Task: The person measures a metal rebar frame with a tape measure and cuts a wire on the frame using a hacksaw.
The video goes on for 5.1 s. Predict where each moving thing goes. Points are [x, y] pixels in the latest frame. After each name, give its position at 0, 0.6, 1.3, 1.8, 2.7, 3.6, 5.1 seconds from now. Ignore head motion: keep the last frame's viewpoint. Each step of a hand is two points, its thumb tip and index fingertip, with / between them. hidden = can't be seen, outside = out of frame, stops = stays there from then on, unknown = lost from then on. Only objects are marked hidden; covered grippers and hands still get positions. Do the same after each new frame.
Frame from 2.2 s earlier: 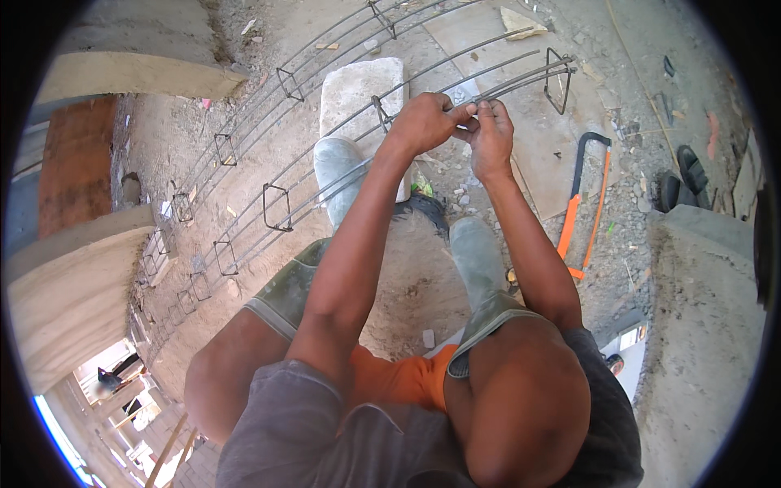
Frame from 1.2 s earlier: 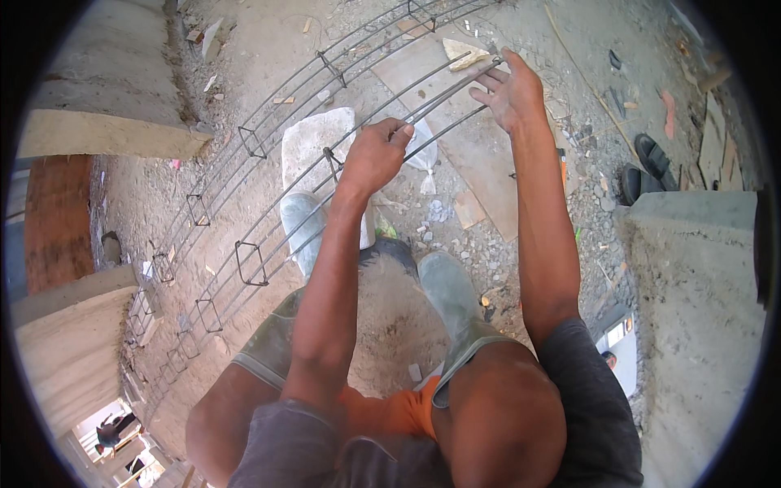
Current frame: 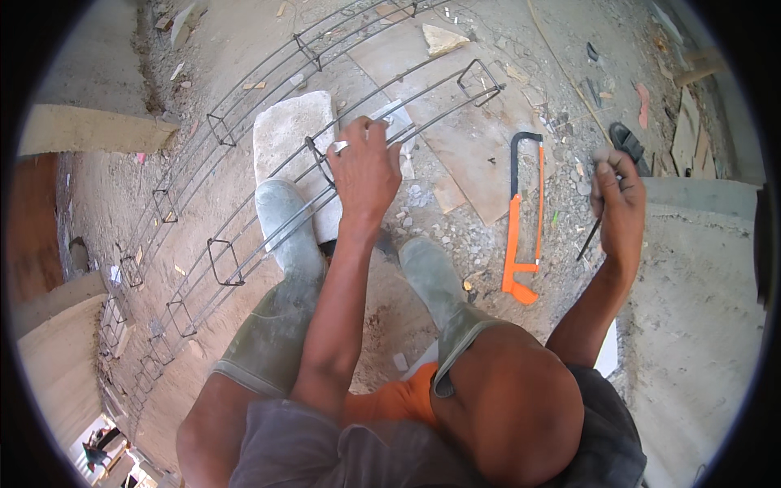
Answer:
long metal rebar frame: [225, 262] [231, 258] [231, 258] [228, 260] [239, 247] [243, 272] [243, 285]
short thin metal rod: [594, 229] hidden hidden hidden hidden hidden [591, 312]
left hand: [400, 145]/[386, 129] [302, 158]/[302, 98] [253, 292]/[219, 291] [240, 285]/[224, 289] [226, 288]/[236, 277] [246, 293]/[252, 294] [168, 272]/[170, 261]
right hand: [602, 163]/[595, 159] [472, 165]/[467, 125] [460, 128]/[452, 90] [458, 116]/[459, 108] [318, 200]/[297, 184] [335, 224]/[317, 222] [509, 296]/[520, 281]

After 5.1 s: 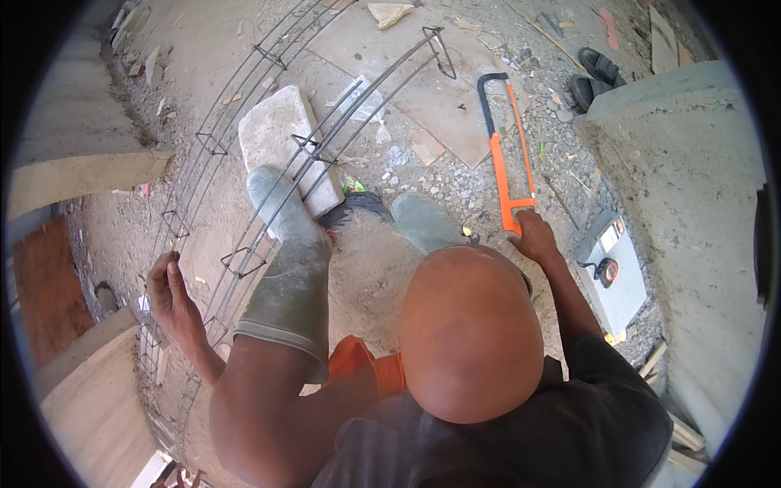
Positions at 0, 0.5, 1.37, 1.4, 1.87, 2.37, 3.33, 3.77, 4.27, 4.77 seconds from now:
orange and black hacksaw: [498, 152] [498, 144] [575, 103] [575, 91] [424, 81] [424, 107] [377, 71] [369, 60] [385, 74] [455, 107]
long metal rebar frame: [244, 262] [228, 296] [244, 257] stops
left hand: [177, 261]/[177, 253] [317, 106]/[320, 106] [364, 86]/[356, 101] [365, 85]/[357, 100] [381, 92]/[377, 98] [380, 93]/[377, 103] [380, 109]/[372, 112] [387, 107]/[380, 109] [386, 112]/[379, 114] [378, 107]/[370, 108]
right hand: [512, 236]/[519, 219] [506, 224]/[517, 217] [574, 211]/[571, 211] [576, 209]/[572, 210] [486, 164]/[486, 172] [489, 191]/[496, 199] [433, 134]/[434, 143] [432, 124]/[432, 131] [446, 146]/[444, 148] [515, 183]/[515, 202]

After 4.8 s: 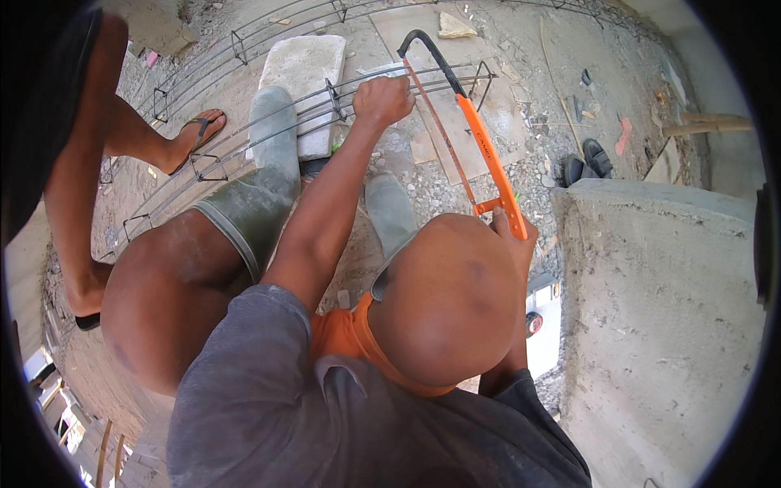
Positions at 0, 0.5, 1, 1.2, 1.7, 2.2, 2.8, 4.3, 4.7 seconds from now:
orange and black hacksaw: [476, 124] [463, 131] [460, 123] [451, 91] [427, 61] [429, 79] [463, 137] [432, 74] [458, 136]
left hand: [406, 92]/[398, 90] [411, 97]/[404, 94] [413, 98]/[405, 98] [413, 100]/[405, 101] [415, 106]/[408, 106] [405, 103]/[398, 101] [413, 105]/[406, 105] stops
right hand: [495, 206]/[487, 222] [482, 238]/[483, 230] [485, 221]/[481, 234] [480, 169]/[471, 186] [451, 135]/[448, 145] [448, 151]/[444, 164] [465, 205]/[460, 202] [446, 158]/[444, 166] [463, 212]/[459, 208]

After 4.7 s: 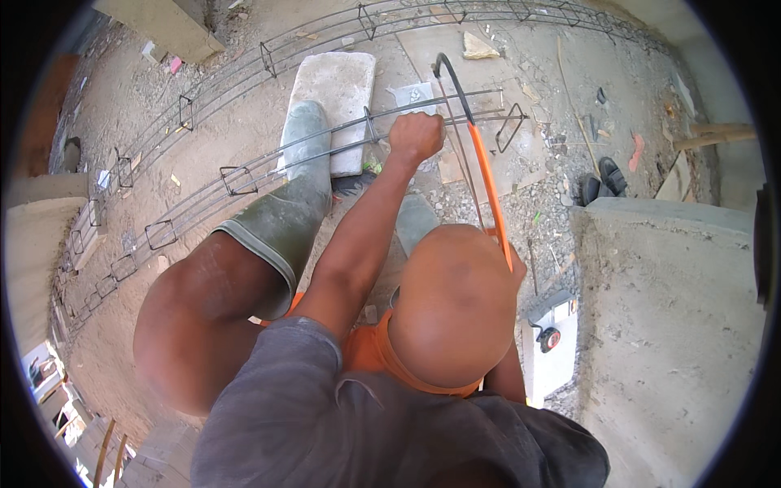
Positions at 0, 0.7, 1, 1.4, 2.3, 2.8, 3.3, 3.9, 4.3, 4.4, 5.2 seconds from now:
orange and black hacksaw: [482, 156] [458, 104] [454, 107] [477, 152] [483, 179] [478, 169] [445, 93] [466, 96] stops
long metal rebar frame: [239, 181] [234, 182] [233, 185] [236, 182] [233, 182] [234, 184] [237, 188] [227, 197] [237, 187] [236, 187] [243, 182]
left hand: [439, 130]/[431, 129] [430, 116]/[421, 114] [431, 127]/[422, 125] [435, 126]/[427, 125] [430, 127]/[422, 125] [430, 132]/[421, 132] [431, 126]/[422, 125] stops
right hand: [488, 230]/[483, 226] [478, 186]/[473, 189] [474, 186]/[470, 189] [484, 220]/[480, 217] [488, 245]/[485, 239] [486, 238]/[481, 234] [465, 169]/[462, 172] [473, 171]/[471, 166] [475, 170]/[473, 167] [474, 171]/[472, 168] [467, 174]/[464, 178]

